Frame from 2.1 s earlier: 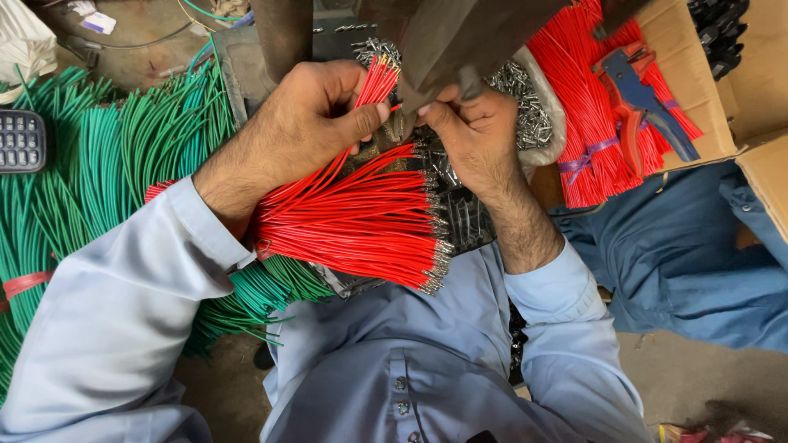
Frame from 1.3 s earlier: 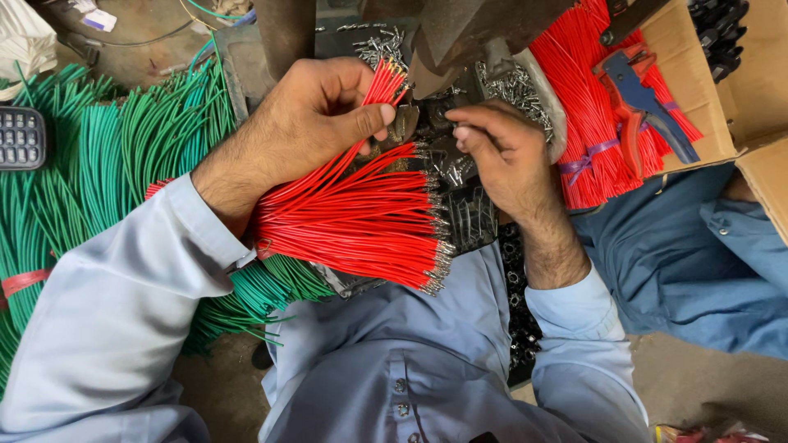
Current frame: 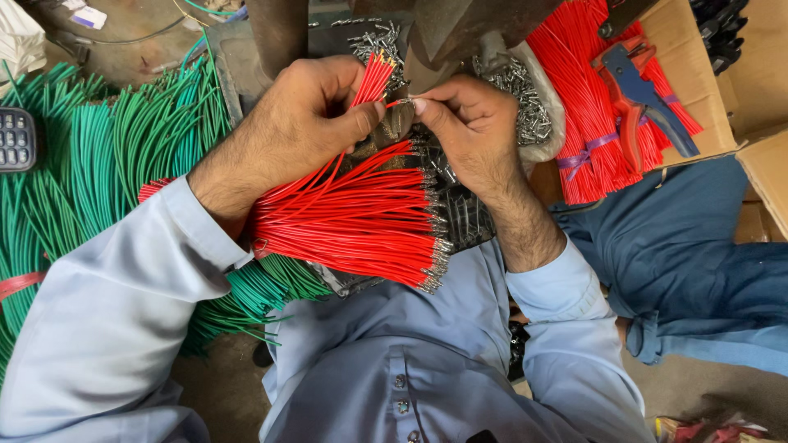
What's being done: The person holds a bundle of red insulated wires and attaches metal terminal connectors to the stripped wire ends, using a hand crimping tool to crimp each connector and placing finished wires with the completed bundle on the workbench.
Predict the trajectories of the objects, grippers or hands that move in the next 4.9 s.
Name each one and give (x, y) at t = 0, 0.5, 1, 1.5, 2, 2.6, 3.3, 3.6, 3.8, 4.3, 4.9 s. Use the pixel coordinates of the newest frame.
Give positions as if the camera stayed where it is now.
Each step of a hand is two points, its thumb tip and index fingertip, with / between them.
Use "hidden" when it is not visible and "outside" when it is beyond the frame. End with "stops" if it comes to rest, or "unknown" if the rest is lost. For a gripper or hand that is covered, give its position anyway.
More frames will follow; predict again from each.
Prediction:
small metal terminal connector: (412, 100) (429, 126) (429, 129) hidden hidden hidden hidden hidden hidden hidden hidden
small metal terminal connector: hidden hidden hidden (454, 119) (421, 101) (421, 99) (416, 98) (414, 99) (415, 98) (420, 97) (424, 99)
left hand: (375, 112)/(364, 110) (393, 133)/(379, 138) (388, 119)/(380, 123) (397, 129)/(388, 123) (388, 124)/(382, 123) (387, 120)/(383, 116) (386, 117)/(376, 116) (388, 116)/(377, 117) (391, 116)/(377, 117) (397, 121)/(378, 112) (398, 121)/(379, 111)
right hand: (418, 105)/(419, 101) (484, 158)/(479, 142) (467, 158)/(464, 148) (460, 124)/(463, 114) (435, 104)/(432, 95) (436, 97)/(433, 87) (425, 101)/(422, 92) (426, 104)/(423, 93) (426, 102)/(424, 92) (428, 104)/(426, 93) (431, 106)/(429, 95)

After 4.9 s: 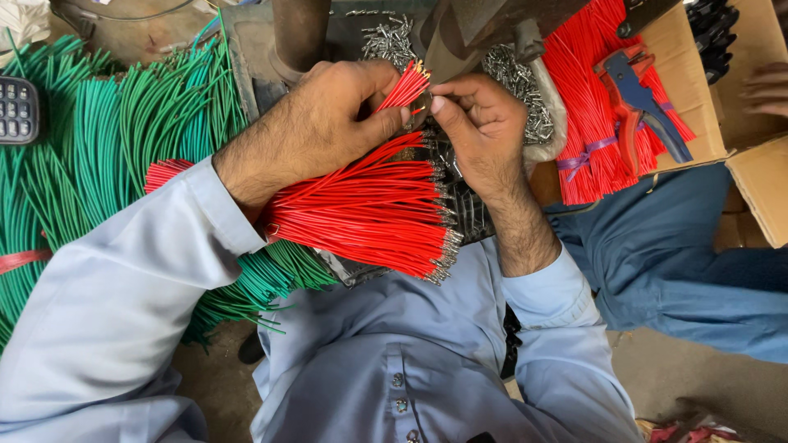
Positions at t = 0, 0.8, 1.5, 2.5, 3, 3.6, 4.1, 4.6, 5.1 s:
small metal terminal connector: (430, 95) (434, 95) (434, 87) (421, 95) (418, 91) (422, 109) hidden hidden hidden
left hand: (406, 115)/(387, 104) (408, 119)/(398, 104) (409, 113)/(385, 105) (394, 101)/(373, 100) (392, 98)/(384, 98) (398, 111)/(388, 103) (399, 112)/(388, 110) (391, 105)/(381, 108) (395, 104)/(385, 107)
right hand: (437, 102)/(436, 91) (439, 102)/(438, 87) (442, 90)/(436, 74) (432, 93)/(426, 80) (427, 95)/(423, 81) (436, 113)/(433, 103) (459, 155)/(457, 144) (441, 102)/(439, 85) (425, 99)/(425, 97)

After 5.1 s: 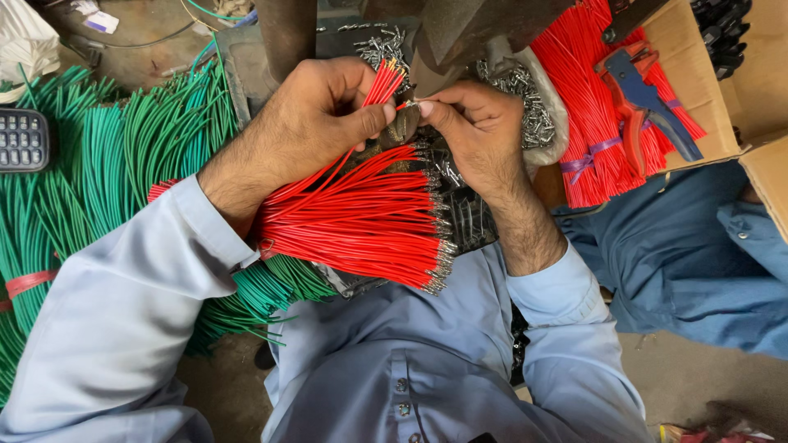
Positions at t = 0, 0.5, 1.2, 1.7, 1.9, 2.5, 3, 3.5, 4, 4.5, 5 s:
small metal terminal connector: (415, 102) (430, 125) hidden hidden hidden hidden hidden hidden hidden hidden hidden
small metal terminal connector: hidden hidden hidden (448, 105) (443, 107) (437, 112) (444, 104) (421, 104) (416, 104) hidden hidden
left hand: (391, 114)/(382, 117) (397, 120)/(384, 116) (396, 117)/(387, 110) (391, 118)/(377, 123) (391, 120)/(377, 122) (387, 118)/(375, 120) (389, 117)/(378, 120) (380, 113)/(366, 115) (381, 116)/(364, 117) (378, 115)/(359, 115) (386, 131)/(380, 121)
right hand: (424, 107)/(423, 105) (450, 128)/(443, 123) (467, 138)/(460, 130) (459, 110)/(457, 97) (453, 111)/(451, 97) (447, 116)/(443, 105) (455, 109)/(451, 98) (433, 103)/(430, 98) (424, 108)/(424, 106) (425, 107)/(420, 104) (461, 161)/(457, 146)

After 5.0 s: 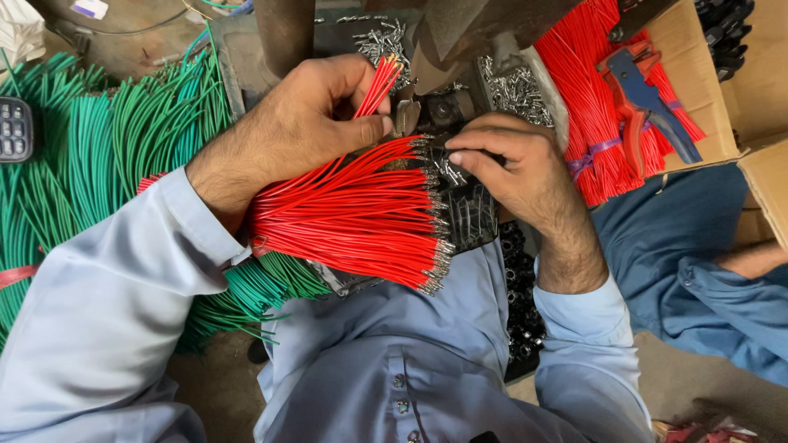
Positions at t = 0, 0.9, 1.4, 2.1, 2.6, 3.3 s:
right hand: (459, 159)/(456, 143) (462, 128)/(461, 115) (453, 111)/(449, 85) (442, 112)/(444, 97) (442, 111)/(443, 100) (441, 114)/(438, 101)

